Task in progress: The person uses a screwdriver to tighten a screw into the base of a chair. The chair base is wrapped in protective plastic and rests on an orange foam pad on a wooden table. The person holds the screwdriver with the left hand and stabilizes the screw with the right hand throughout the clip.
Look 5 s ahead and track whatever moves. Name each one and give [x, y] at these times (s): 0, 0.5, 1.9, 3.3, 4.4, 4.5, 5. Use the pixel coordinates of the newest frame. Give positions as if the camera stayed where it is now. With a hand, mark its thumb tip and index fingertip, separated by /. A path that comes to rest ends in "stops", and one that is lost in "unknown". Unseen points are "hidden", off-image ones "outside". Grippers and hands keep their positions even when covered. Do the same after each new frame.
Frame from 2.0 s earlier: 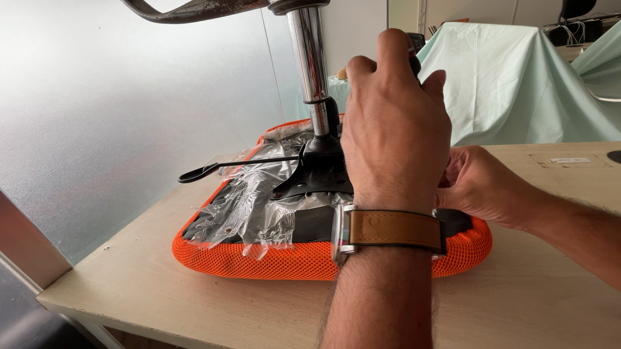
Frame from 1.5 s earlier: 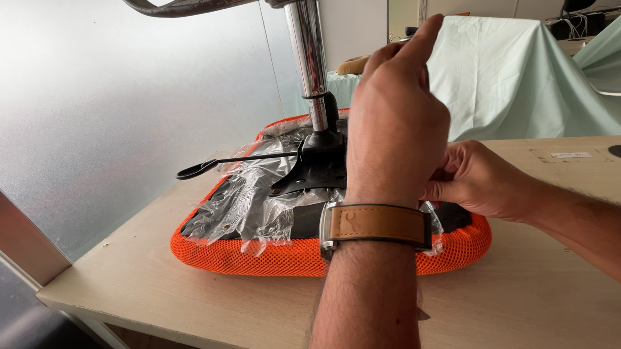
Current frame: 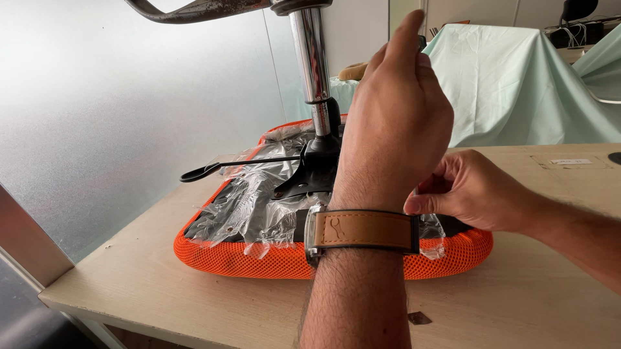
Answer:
black and red screwdriver: [421, 45] [418, 62] [419, 51] [435, 56] [423, 57] [426, 56] [416, 57]
left hand: [421, 53]/[416, 12] [444, 64]/[410, 46] [442, 65]/[410, 49] [461, 68]/[431, 30] [433, 74]/[403, 25] [437, 76]/[407, 16] [453, 54]/[406, 30]
right hand: [411, 207]/[405, 200] [410, 203]/[401, 191] [418, 203]/[402, 196] [410, 199]/[399, 190] [420, 193]/[407, 193] [424, 196]/[409, 197] [409, 197]/[407, 196]

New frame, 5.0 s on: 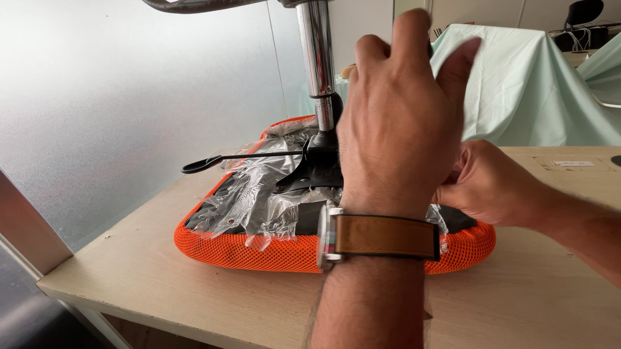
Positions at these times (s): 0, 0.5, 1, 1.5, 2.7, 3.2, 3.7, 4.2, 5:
black and red screwdriver: [429, 50] [433, 49] [432, 48] [423, 53] [429, 38] [430, 29] [416, 47] [443, 44] [419, 52]
left hand: [468, 49]/[419, 23] [482, 54]/[419, 41] [471, 57]/[420, 34] [456, 54]/[418, 26] [433, 48]/outside [440, 50]/outside [424, 36]/[398, 3] [474, 33]/[420, 3] [449, 56]/[412, 11]
right hand: [414, 195]/[412, 194] [415, 195]/[407, 185] [414, 196]/[407, 183] [410, 201]/[401, 184] [411, 200]/[405, 182] [415, 203]/[401, 205] [415, 198]/[400, 196] [417, 199]/[402, 173] [418, 202]/[398, 202]

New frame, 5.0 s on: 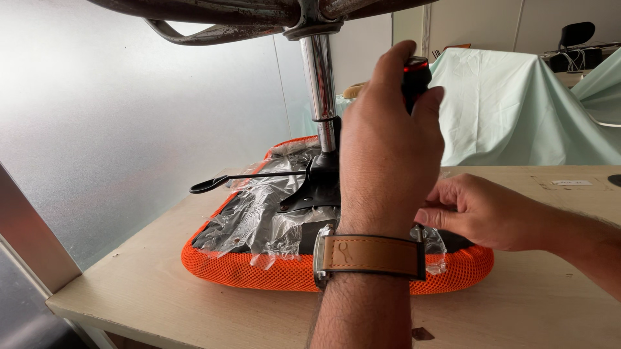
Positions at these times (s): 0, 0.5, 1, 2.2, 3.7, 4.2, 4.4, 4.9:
black and red screwdriver: [415, 82] [436, 81] [340, 101] [364, 106] [404, 76] [394, 88] [402, 73] [428, 82]
small metal screw: [420, 233] [423, 235] [422, 228] [420, 225] hidden [434, 220] hidden hidden
left hand: [443, 87]/[408, 46] [464, 98]/[433, 93] [380, 84]/[332, 85] [407, 91]/[360, 89] [438, 59]/[397, 55] [443, 76]/[392, 88] [424, 68]/[391, 57] [476, 78]/[402, 35]
right hand: [419, 220]/[399, 219] [412, 227]/[397, 215] [414, 242]/[422, 239] [410, 239]/[416, 234] [416, 243]/[416, 225] [422, 237]/[417, 236] [417, 245]/[420, 240] [416, 240]/[410, 235]

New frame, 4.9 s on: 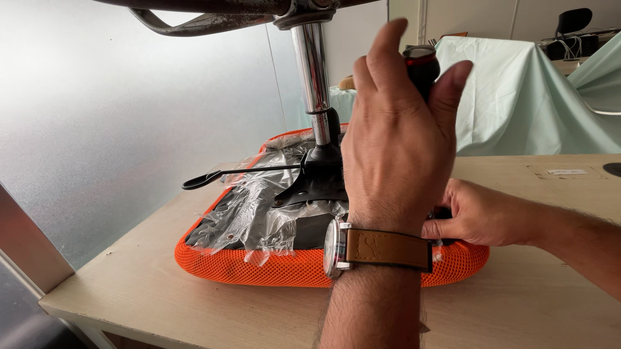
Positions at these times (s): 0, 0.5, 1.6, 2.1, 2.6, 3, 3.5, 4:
black and red screwdriver: [421, 71] [416, 71] [395, 67] [407, 72] [401, 71] [388, 69] [416, 64] [403, 61]
left hand: [469, 66]/[393, 22] [451, 67]/[412, 15] [432, 61]/[376, 47] [449, 78]/[392, 48] [451, 63]/[385, 71] [421, 59]/[363, 9] [446, 62]/[411, 27] [429, 66]/[389, 36]
right hand: [412, 234]/[406, 229] [404, 231]/[405, 229] [409, 227]/[404, 224] [410, 233]/[403, 221] [414, 233]/[408, 235] [412, 230]/[417, 228] [408, 224]/[412, 216] [407, 235]/[404, 220]

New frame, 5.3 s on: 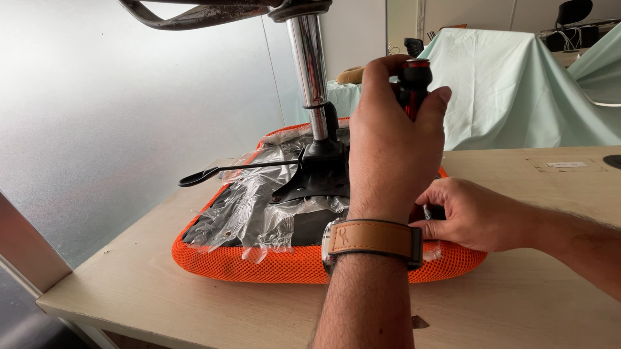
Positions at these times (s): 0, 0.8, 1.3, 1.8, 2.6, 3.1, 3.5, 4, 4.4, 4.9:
black and red screwdriver: [413, 85] [331, 102] [330, 101] [318, 56] [331, 68] [334, 58] [365, 115] [366, 108] [359, 114] [361, 110]
small metal screw: [427, 214] hidden hidden hidden [366, 183] [365, 183] [366, 183] [369, 188] stops
left hand: [443, 93]/[406, 73] [352, 90]/[332, 95] [352, 95]/[328, 90] [338, 48]/[318, 47] [344, 63]/[327, 55] [349, 58]/[328, 45] [373, 42]/[358, 41] [382, 36]/[364, 47] [374, 39]/[356, 49] [365, 44]/[351, 37]
right hand: [405, 235]/[402, 231] [389, 144]/[382, 141] [369, 179]/[365, 176] [366, 187]/[363, 181] [365, 189]/[362, 179] [364, 191]/[364, 180] [364, 191]/[362, 177] [364, 185]/[359, 181] [361, 183]/[357, 174] [361, 181]/[364, 178]

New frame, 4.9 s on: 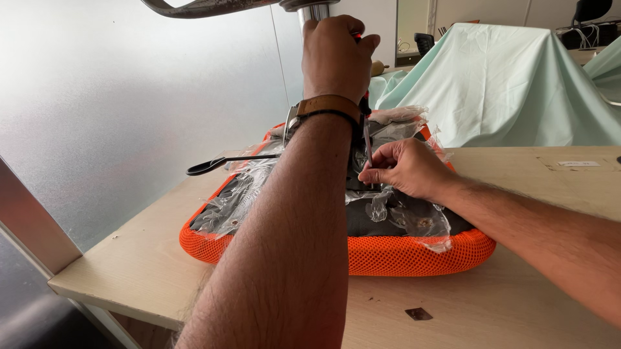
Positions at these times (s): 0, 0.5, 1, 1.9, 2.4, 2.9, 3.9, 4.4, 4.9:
black and red screwdriver: [365, 105] [370, 106] [374, 40] [380, 41] [384, 42] [380, 43] [373, 45] [370, 47] [381, 43]
left hand: [371, 38]/[356, 31] [379, 41]/[363, 26] [387, 45]/[364, 38] [390, 46]/[372, 25] [378, 51]/[371, 27] [368, 60]/[357, 21] [387, 53]/[364, 33] [384, 49]/[359, 29] [390, 55]/[375, 33]
right hand: [363, 176]/[365, 173] [362, 164]/[365, 161] [367, 165]/[368, 160] [368, 162]/[368, 155] [365, 160]/[371, 152] [370, 160]/[370, 165] [366, 161]/[373, 156] [366, 162]/[364, 159] [366, 162]/[367, 154]

